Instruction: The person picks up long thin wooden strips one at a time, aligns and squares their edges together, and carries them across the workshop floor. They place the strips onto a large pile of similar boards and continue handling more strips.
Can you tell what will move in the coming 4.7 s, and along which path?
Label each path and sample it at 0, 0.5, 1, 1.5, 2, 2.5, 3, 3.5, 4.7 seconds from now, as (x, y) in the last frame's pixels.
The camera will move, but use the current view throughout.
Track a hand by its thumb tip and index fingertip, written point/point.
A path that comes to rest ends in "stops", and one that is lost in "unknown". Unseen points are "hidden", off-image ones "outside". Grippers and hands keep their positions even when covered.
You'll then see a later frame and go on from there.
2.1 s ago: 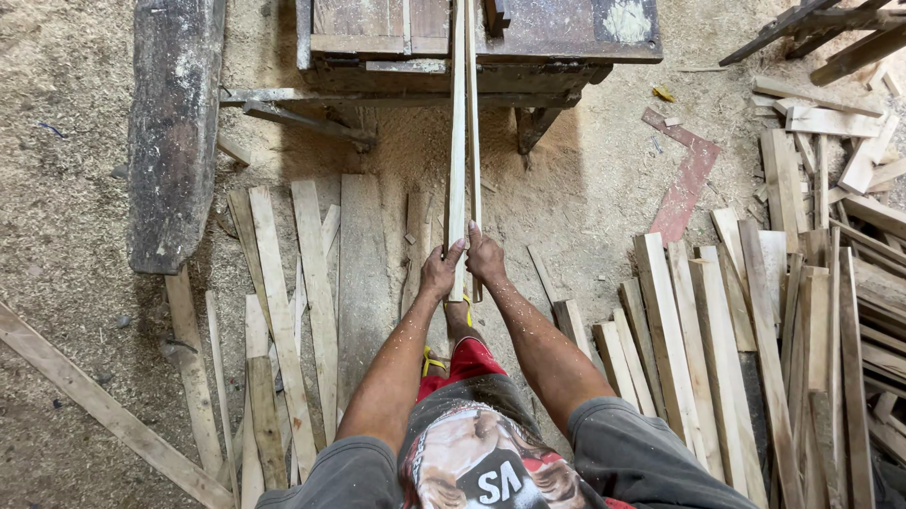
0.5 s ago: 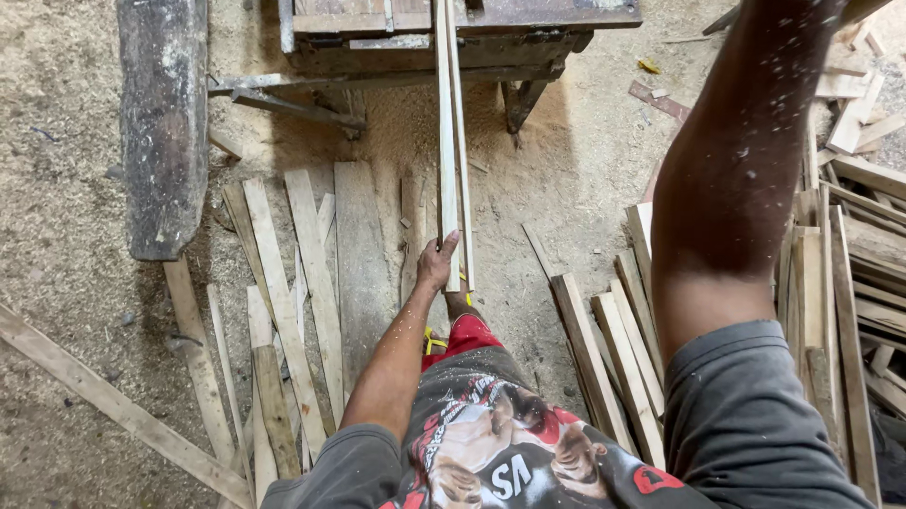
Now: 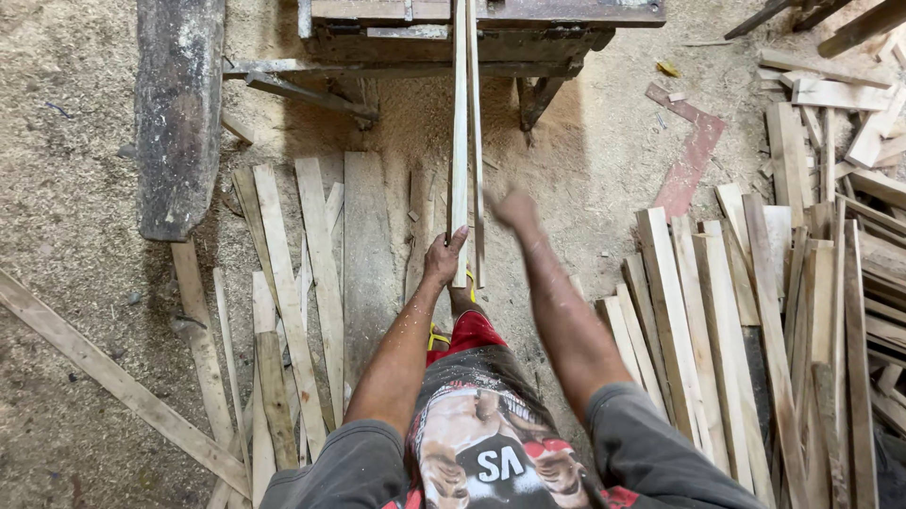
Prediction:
right hand: (472, 165)/(510, 153) (461, 203)/(464, 239) (464, 207)/(460, 240) (466, 210)/(460, 247) (574, 82)/(651, 32) (570, 157)/(646, 101) (634, 112)/(734, 59) (563, 125)/(559, 107) outside

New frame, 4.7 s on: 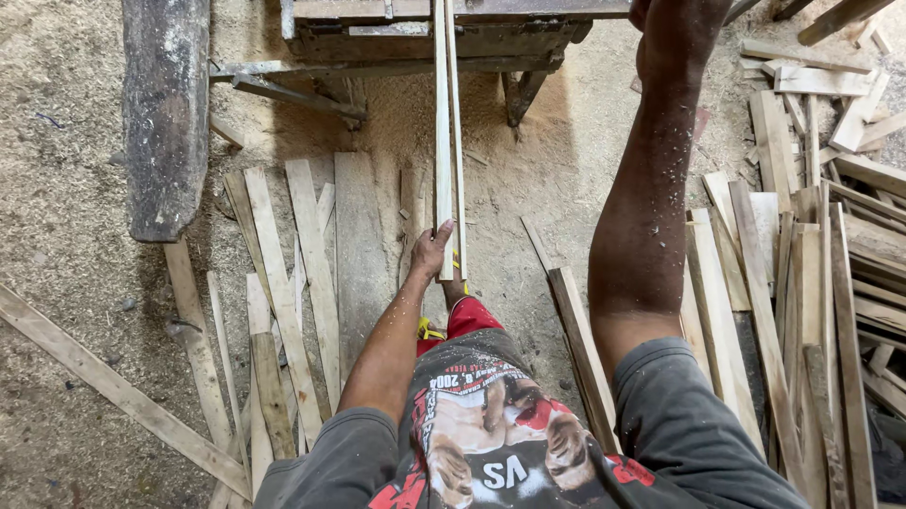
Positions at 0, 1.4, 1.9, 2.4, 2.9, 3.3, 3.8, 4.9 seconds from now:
right hand: outside (445, 200)/(446, 236) (532, 46)/outside unknown

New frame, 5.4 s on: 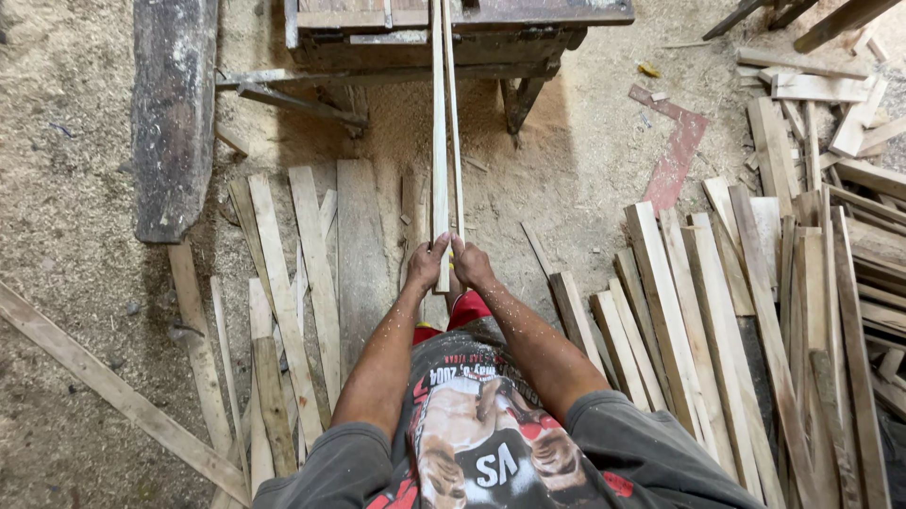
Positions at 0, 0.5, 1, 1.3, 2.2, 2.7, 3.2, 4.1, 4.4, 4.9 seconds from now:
wide pale wooden plank: (439, 146) (440, 151) (438, 155) (437, 160) (436, 175) (433, 185) (430, 164) (430, 210) (429, 215) (431, 226)
long thin wooden strip: (456, 146) (455, 152) (455, 157) (457, 162) (456, 181) (453, 194) (447, 175) (453, 223) (452, 228) (454, 242)
left hand: (455, 220)/(442, 237) (454, 224)/(443, 240) (453, 228)/(442, 243) (454, 231)/(439, 246) (451, 246)/(429, 256) (449, 254)/(437, 267) (449, 258)/(435, 267) (445, 279)/(435, 289) (443, 285)/(434, 293) (444, 295)/(435, 303)
right hand: (439, 226)/(451, 238) (439, 223)/(452, 242) (438, 230)/(445, 236) (441, 236)/(447, 242) (440, 253)/(447, 258) (441, 257)/(446, 265) (435, 268)/(436, 251) (443, 280)/(454, 298) (442, 284)/(454, 303) (444, 294)/(456, 314)

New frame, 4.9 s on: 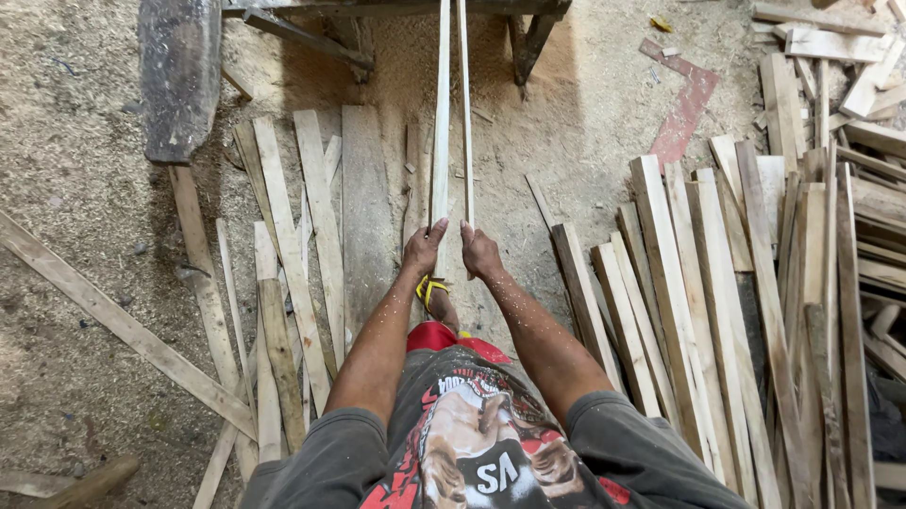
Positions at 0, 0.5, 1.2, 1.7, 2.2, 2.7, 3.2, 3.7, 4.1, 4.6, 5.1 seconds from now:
wide pale wooden plank: (442, 139) (443, 144) (442, 155) (437, 164) (436, 186) (436, 214) (433, 222) (429, 233) (429, 254) (430, 289) (427, 286)
long thin wooden strip: (467, 139) (469, 143) (467, 156) (466, 165) (467, 187) (469, 214) (464, 222) (464, 233) (463, 248) (465, 283) (462, 279)
left hand: (453, 206)/(443, 223) (454, 215)/(442, 233) (455, 224)/(445, 239) (448, 229)/(440, 244) (449, 245)/(440, 262) (447, 278)/(440, 292) (444, 285)/(436, 298) (442, 295)/(436, 308) (442, 304)/(439, 319) (439, 316)/(434, 326) (437, 315)/(431, 327)
right hand: (453, 206)/(464, 233) (454, 214)/(465, 241) (454, 225)/(463, 248) (452, 230)/(462, 252) (452, 247)/(463, 271) (454, 279)/(464, 299) (449, 288)/(462, 306) (448, 296)/(461, 311) (447, 303)/(461, 318) (450, 315)/(459, 329) (449, 314)/(460, 328)

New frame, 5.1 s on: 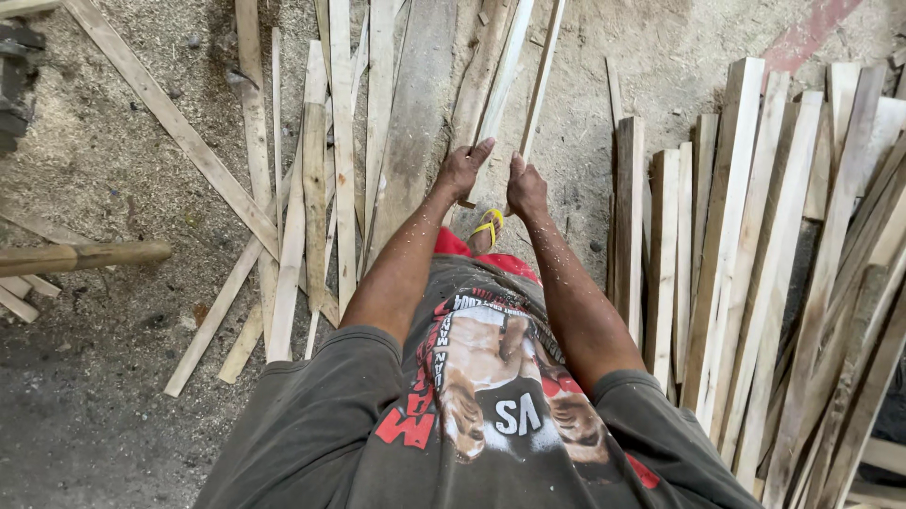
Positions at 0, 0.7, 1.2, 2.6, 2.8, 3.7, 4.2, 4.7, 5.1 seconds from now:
wide pale wooden plank: (495, 102) (514, 88) (511, 75) (513, 58) (512, 60) (509, 68) (510, 73) (512, 77) (509, 85)
long thin wooden strip: (535, 106) (552, 95) (551, 80) (554, 64) (553, 65) (554, 73) (554, 77) (555, 82) (554, 90)
left hand: (500, 132)/(485, 157) (519, 115)/(501, 145) (515, 112)/(496, 143) (512, 110)/(499, 135) (514, 110)/(499, 137) (513, 115)/(494, 151) (514, 118)/(495, 155) stops
right hand: (511, 140)/(515, 168) (525, 123)/(526, 155) (522, 120)/(523, 154) (517, 124)/(524, 151) (518, 123)/(523, 151) (518, 128)/(526, 152) (523, 131)/(527, 155) (522, 139)/(521, 164) (524, 142)/(528, 158)

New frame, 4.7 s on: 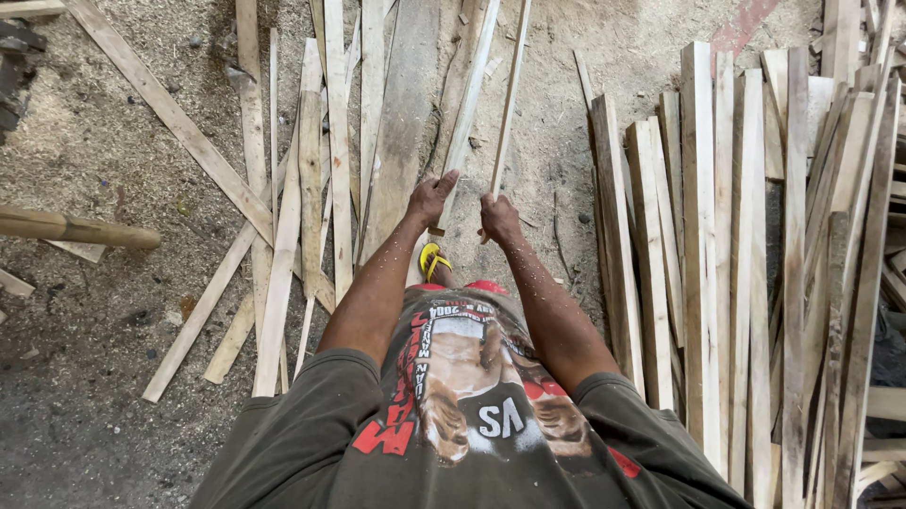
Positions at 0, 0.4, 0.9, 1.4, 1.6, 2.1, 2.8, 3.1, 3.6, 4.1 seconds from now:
wide pale wooden plank: (466, 116) (464, 124) (466, 129) (477, 131) (478, 131) (481, 142) (502, 162) (511, 123) (514, 13) outside
long thin wooden strip: (507, 120) (507, 128) (502, 131) (506, 133) (507, 133) (504, 143) (521, 181) (531, 152) (542, 61) outside
left hand: (471, 156)/(457, 186) (471, 158)/(454, 191) (477, 162)/(459, 194) (485, 165)/(469, 192) (486, 166)/(471, 190) (488, 180)/(473, 197) (479, 208)/(498, 217) (502, 185)/(512, 197) (508, 69)/(511, 79) outside
right hand: (479, 174)/(481, 198) (482, 177)/(488, 192) (473, 190)/(510, 151) (479, 193)/(510, 152) (480, 193)/(512, 152) (475, 201)/(508, 159) (503, 293)/(523, 248) (517, 274)/(533, 230) (529, 162)/(545, 119) outside

